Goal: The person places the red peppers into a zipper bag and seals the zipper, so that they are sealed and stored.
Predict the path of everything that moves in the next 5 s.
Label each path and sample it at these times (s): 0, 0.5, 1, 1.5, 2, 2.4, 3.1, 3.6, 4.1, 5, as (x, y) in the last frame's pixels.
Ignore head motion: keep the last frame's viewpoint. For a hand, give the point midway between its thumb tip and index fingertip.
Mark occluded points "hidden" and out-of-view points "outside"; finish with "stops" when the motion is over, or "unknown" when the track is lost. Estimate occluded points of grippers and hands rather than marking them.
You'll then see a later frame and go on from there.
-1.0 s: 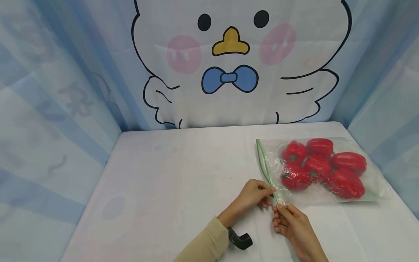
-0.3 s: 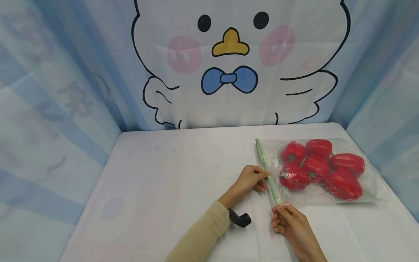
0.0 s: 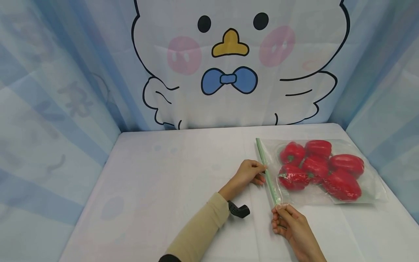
left hand: (268, 169) (266, 161) (264, 156) (263, 154) (263, 152) (262, 151) (262, 151) (262, 149) (261, 147) (259, 145)

